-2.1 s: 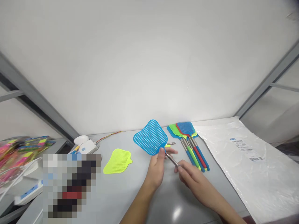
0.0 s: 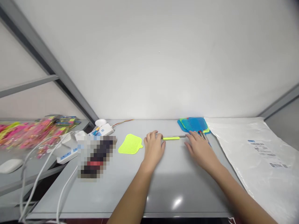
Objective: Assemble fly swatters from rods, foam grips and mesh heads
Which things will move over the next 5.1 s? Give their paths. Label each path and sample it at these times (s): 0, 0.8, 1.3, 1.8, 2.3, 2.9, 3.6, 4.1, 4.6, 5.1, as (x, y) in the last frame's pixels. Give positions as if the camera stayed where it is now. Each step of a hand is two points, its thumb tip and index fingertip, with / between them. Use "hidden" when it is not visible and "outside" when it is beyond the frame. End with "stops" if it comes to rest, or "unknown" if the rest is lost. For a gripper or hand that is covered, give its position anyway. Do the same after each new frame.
neon yellow mesh swatter head: (130, 144) (130, 144) (130, 144) (130, 144) (130, 144) (130, 144) (130, 144) (130, 147) (141, 130) (182, 125)
telescopic metal rod: (172, 136) (157, 136) (163, 138) (165, 131) (155, 137) hidden hidden (128, 157) (140, 153) (165, 147)
neon yellow foam grip: (171, 139) (145, 148) (138, 159) (139, 160) (135, 159) (124, 165) (109, 168) (98, 176) (107, 168) (162, 157)
left hand: (164, 142)/(164, 139) (159, 163)/(157, 157) (152, 160)/(155, 157) (152, 160)/(155, 158) (151, 157)/(153, 158) (145, 161)/(146, 169) (137, 160)/(142, 166) (127, 165)/(130, 173) (133, 161)/(135, 175) (167, 152)/(167, 162)
right hand: (186, 142)/(186, 135) (152, 144)/(156, 148) (153, 135)/(156, 139) (155, 120)/(157, 138) (139, 135)/(142, 149) (134, 123)/(138, 140) (125, 131)/(129, 146) (127, 148)/(133, 136) (140, 130)/(141, 135) (180, 133)/(179, 137)

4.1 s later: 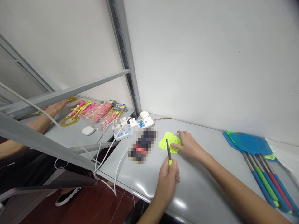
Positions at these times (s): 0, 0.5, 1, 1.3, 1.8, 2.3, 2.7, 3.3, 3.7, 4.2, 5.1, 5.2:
neon yellow mesh swatter head: (171, 142) (186, 129) (250, 138) (278, 150) (267, 156) (268, 150) (265, 152) (261, 150) (267, 152) (267, 153) (247, 144) (248, 143)
telescopic metal rod: (169, 151) (181, 151) (220, 156) (220, 157) (219, 168) (222, 171) (222, 172) (222, 171) (222, 172) (222, 172) (220, 165) (218, 163)
neon yellow foam grip: (171, 163) (178, 162) (214, 165) (215, 167) (210, 176) (212, 178) (211, 179) (211, 179) (212, 179) (212, 179) (211, 170) (210, 169)
left hand: (176, 160)/(176, 168) (183, 159)/(182, 173) (225, 163)/(219, 174) (226, 164)/(219, 176) (221, 175)/(214, 185) (224, 178)/(216, 188) (223, 177)/(217, 188) (223, 177)/(219, 187) (225, 177)/(222, 186) (225, 177)/(225, 185) (223, 169)/(214, 180) (220, 167)/(212, 176)
right hand: (172, 143)/(176, 133) (191, 129)/(189, 135) (255, 148)/(248, 152) (278, 157)/(268, 170) (265, 162)/(253, 168) (264, 160)/(255, 167) (260, 159)/(251, 166) (256, 157)/(250, 163) (257, 159)/(250, 168) (258, 160)/(254, 174) (245, 151)/(245, 162) (245, 151)/(244, 165)

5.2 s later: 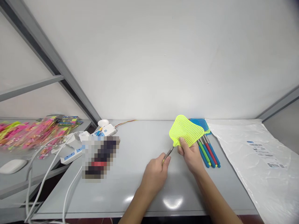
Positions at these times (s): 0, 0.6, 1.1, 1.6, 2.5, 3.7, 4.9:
neon yellow mesh swatter head: (185, 131) (166, 116) (141, 129) (114, 132) (82, 102) (16, 69) outside
telescopic metal rod: (168, 154) (162, 140) (158, 148) (151, 154) (152, 140) (127, 125) (107, 108)
neon yellow foam grip: (163, 162) (161, 165) (163, 155) (176, 168) (190, 164) hidden (193, 158)
left hand: (170, 157)/(165, 167) (164, 143)/(169, 153) (154, 143)/(162, 143) (127, 137)/(135, 139) (141, 133)/(153, 137) (160, 142)/(171, 148) (145, 127)/(157, 131)
right hand: (181, 138)/(183, 149) (173, 143)/(168, 140) (163, 155)/(161, 157) (178, 169)/(175, 170) (186, 164)/(191, 173) (180, 158)/(180, 162) (193, 159)/(197, 166)

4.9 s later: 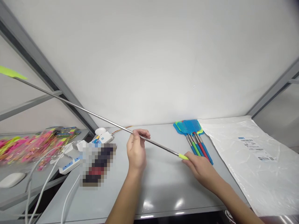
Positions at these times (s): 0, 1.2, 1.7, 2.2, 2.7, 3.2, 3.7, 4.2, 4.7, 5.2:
neon yellow mesh swatter head: (7, 72) (6, 68) (40, 102) (105, 107) (97, 125) (133, 138) (143, 137) (162, 129) (189, 123) (191, 124)
telescopic metal rod: (100, 118) (123, 130) (123, 140) (146, 141) (144, 150) (160, 157) (162, 157) (177, 149) (198, 136) (197, 136)
neon yellow foam grip: (185, 157) (182, 168) (174, 167) (174, 164) (176, 168) (177, 167) (171, 165) (184, 158) hidden hidden
left hand: (135, 131)/(146, 134) (140, 139)/(151, 146) (117, 137)/(128, 136) (159, 149)/(169, 155) (123, 135)/(134, 139) (119, 139)/(127, 134) (142, 136)/(141, 131) (165, 129)/(167, 127) (176, 143)/(179, 148) (177, 145)/(179, 148)
right hand: (183, 159)/(188, 165) (180, 171)/(181, 175) (173, 169)/(176, 175) (173, 166)/(177, 173) (173, 169)/(176, 175) (175, 168)/(178, 175) (170, 166)/(174, 175) (182, 157)/(181, 158) (201, 139)/(201, 141) (191, 143)/(201, 137)

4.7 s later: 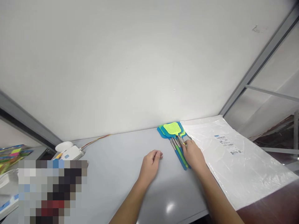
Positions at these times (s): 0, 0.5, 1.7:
neon yellow mesh swatter head: (172, 128) (174, 128) (105, 151)
bunch of assembled fly swatters: (176, 142) (176, 142) (127, 151)
left hand: (160, 152)/(163, 157) (160, 154)/(163, 157) (135, 155)/(129, 141)
right hand: (184, 143)/(184, 145) (175, 148)/(184, 140) (137, 156)/(130, 142)

